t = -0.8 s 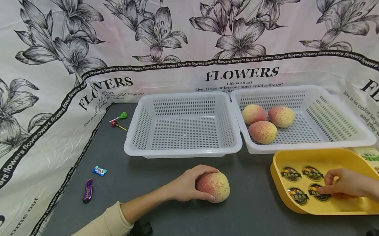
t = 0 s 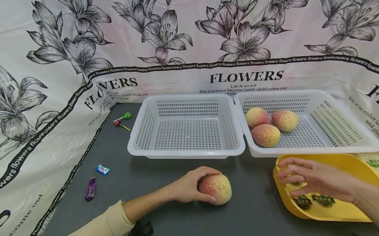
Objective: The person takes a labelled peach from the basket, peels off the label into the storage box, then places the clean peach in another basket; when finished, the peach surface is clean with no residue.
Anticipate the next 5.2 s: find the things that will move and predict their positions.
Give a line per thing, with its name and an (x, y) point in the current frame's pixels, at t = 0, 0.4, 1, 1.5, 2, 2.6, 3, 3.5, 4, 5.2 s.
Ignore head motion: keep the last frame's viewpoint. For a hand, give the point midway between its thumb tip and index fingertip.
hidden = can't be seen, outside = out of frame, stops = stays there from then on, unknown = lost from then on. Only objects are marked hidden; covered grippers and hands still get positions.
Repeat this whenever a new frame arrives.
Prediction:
pink and yellow peach: (216, 189) (216, 190) (215, 189) (215, 189) (215, 189) (216, 189) (216, 188) (249, 155) (293, 126) (295, 137)
left hand: (221, 186) (221, 186) (220, 185) (186, 136) (140, 127) (142, 137) stops
right hand: (286, 166) (237, 171) (220, 179) stops

